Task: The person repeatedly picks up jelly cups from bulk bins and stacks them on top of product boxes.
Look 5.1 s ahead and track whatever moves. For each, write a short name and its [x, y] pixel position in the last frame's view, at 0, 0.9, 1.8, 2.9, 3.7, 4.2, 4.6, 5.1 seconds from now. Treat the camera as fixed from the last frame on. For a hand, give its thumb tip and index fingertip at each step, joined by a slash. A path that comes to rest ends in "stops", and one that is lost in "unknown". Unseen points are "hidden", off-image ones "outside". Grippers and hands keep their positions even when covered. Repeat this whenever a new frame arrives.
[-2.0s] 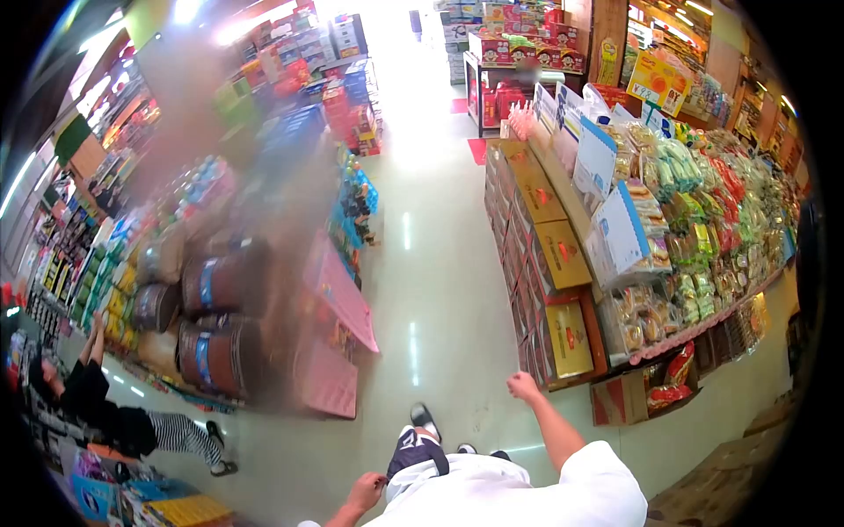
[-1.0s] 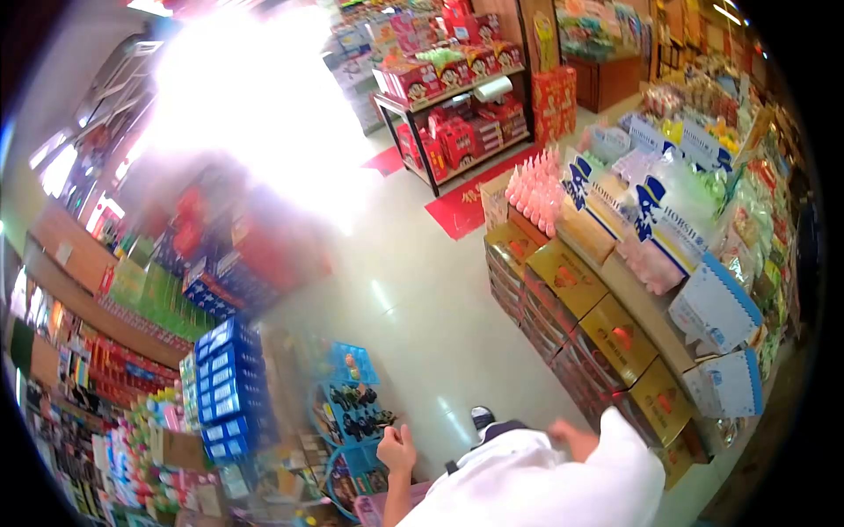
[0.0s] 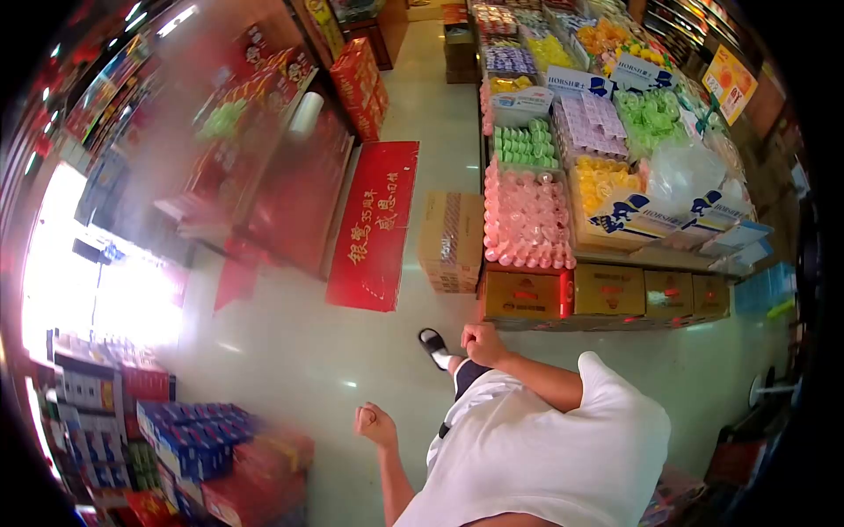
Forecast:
green jelly cup: hidden hidden [246, 87] [244, 94] [231, 101] stops
left hand: [365, 405]/[371, 422] [315, 186]/[306, 194] [288, 90]/[285, 96] [259, 83]/[240, 89] [220, 87]/[208, 101] [247, 78]/[236, 92] [242, 77]/[226, 86] [230, 92]/[216, 108]
right hand: [474, 342]/[469, 346] [354, 165]/[354, 167] [345, 77]/[345, 79] [244, 90]/[239, 85] [226, 96]/[219, 93] [238, 86]/[233, 84] [234, 85]/[223, 84] [224, 102]/[214, 102]

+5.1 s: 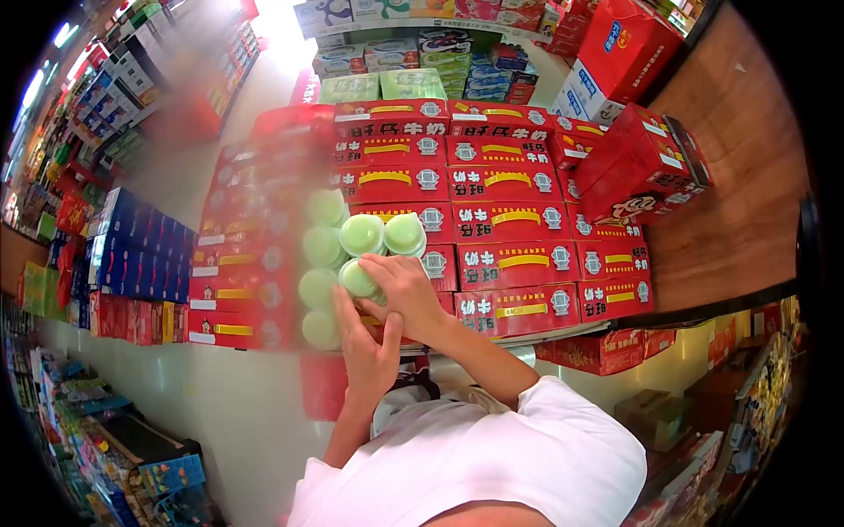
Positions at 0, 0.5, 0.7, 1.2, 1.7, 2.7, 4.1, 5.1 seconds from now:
orange jelly cup: hidden hidden hidden hidden hidden hidden outside [532, 438]
left hand: [395, 317]/[342, 290] [387, 319]/[341, 283] [396, 321]/[342, 284] [532, 348]/[510, 313] [574, 394]/[563, 378] outside outside [516, 417]/[496, 418]
right hand: [363, 306]/[365, 263] [365, 302]/[366, 264] [365, 305]/[370, 268] [506, 339]/[512, 311] [535, 383]/[545, 378] outside outside [527, 435]/[521, 419]

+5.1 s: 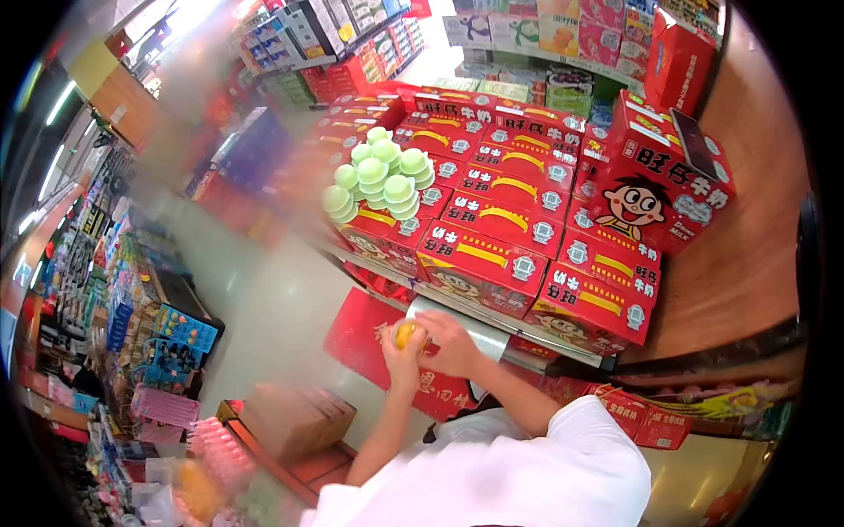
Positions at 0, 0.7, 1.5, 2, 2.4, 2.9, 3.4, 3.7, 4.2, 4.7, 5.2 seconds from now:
orange jelly cup: [406, 335] [463, 178] [465, 173] stops
orange jelly cup: hidden hidden hidden hidden hidden hidden hidden hidden hidden outside [321, 489]
left hand: [420, 331]/[408, 326] [467, 188]/[456, 187] [465, 186]/[453, 176] [468, 194]/[460, 182] [406, 344]/[401, 330] [348, 488]/[359, 494] outside outside outside outside [317, 491]/[307, 484]
right hand: [418, 353]/[414, 321] [460, 183]/[467, 165] [468, 186]/[469, 177] [469, 185]/[470, 178] [422, 218]/[423, 212] [362, 477]/[360, 466] outside/[326, 526] outside outside outside [319, 491]/[321, 482]

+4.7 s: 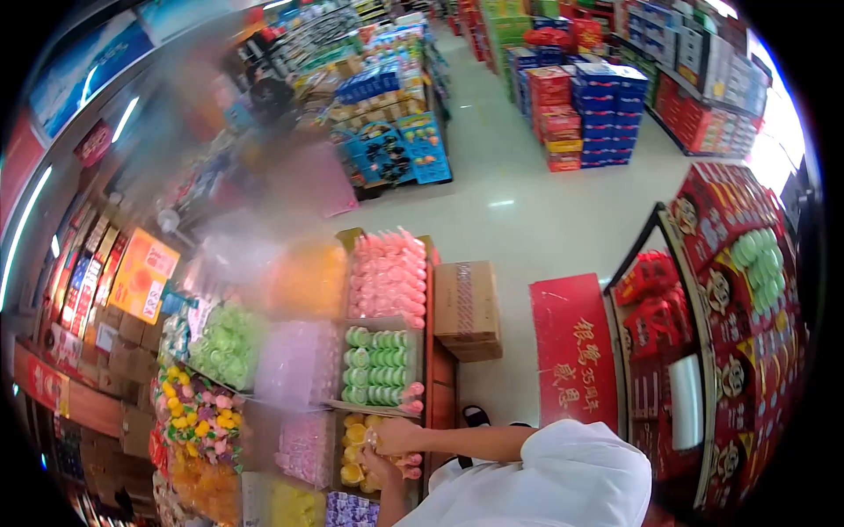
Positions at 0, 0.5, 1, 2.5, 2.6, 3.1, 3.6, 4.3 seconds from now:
orange jelly cup: [372, 440] [524, 431] [695, 378] [772, 322] stops
left hand: [365, 442]/[370, 435] [525, 432]/[519, 415] [701, 391]/[702, 372] [773, 332]/[777, 310] [773, 332]/[777, 309] [776, 333]/[779, 311] [642, 401]/[632, 387] [461, 488]/[449, 484]
right hand: [381, 453]/[380, 443] [533, 435]/[535, 426] [705, 386]/[706, 380] [781, 321]/[788, 314] stops

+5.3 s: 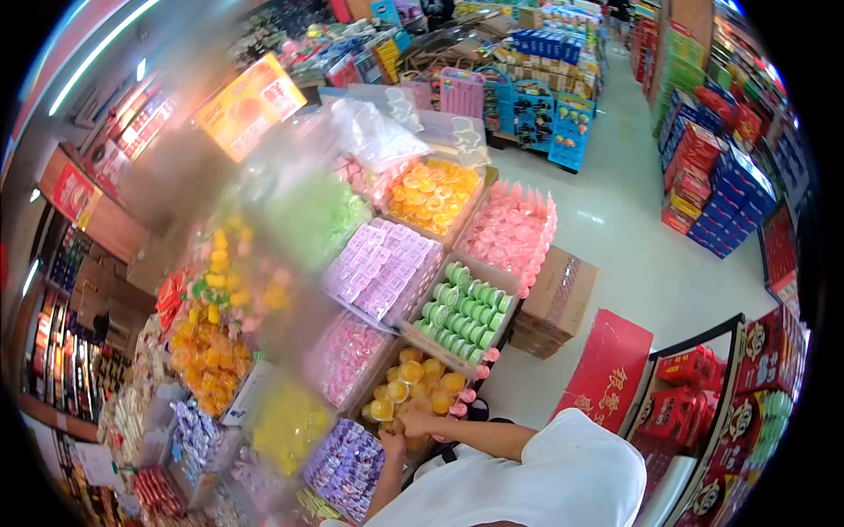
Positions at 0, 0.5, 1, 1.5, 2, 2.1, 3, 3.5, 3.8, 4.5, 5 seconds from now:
orange jelly cup: hidden [414, 426] [535, 455] [659, 474] hidden hidden hidden hidden hidden hidden hidden
left hand: [400, 422]/[394, 426] [422, 430]/[405, 424] [536, 465]/[531, 449] [669, 477]/[665, 465] unknown
right hand: [408, 434]/[400, 425] [428, 432]/[411, 420] [548, 468]/[550, 447] [665, 487]/[673, 472] unknown

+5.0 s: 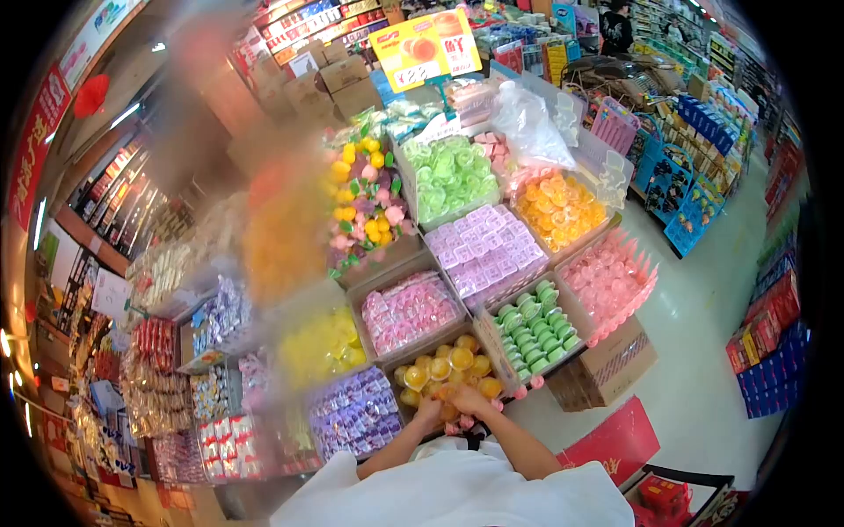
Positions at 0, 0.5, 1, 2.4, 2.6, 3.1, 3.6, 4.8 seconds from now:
orange jelly cup: hidden [481, 400] [525, 505] hidden hidden hidden hidden hidden
left hand: [446, 395]/[448, 395] [478, 399]/[478, 395] [521, 513]/[533, 499] unknown
right hand: [442, 397]/[441, 392] [485, 407]/[492, 400] [526, 517]/[524, 512] unknown

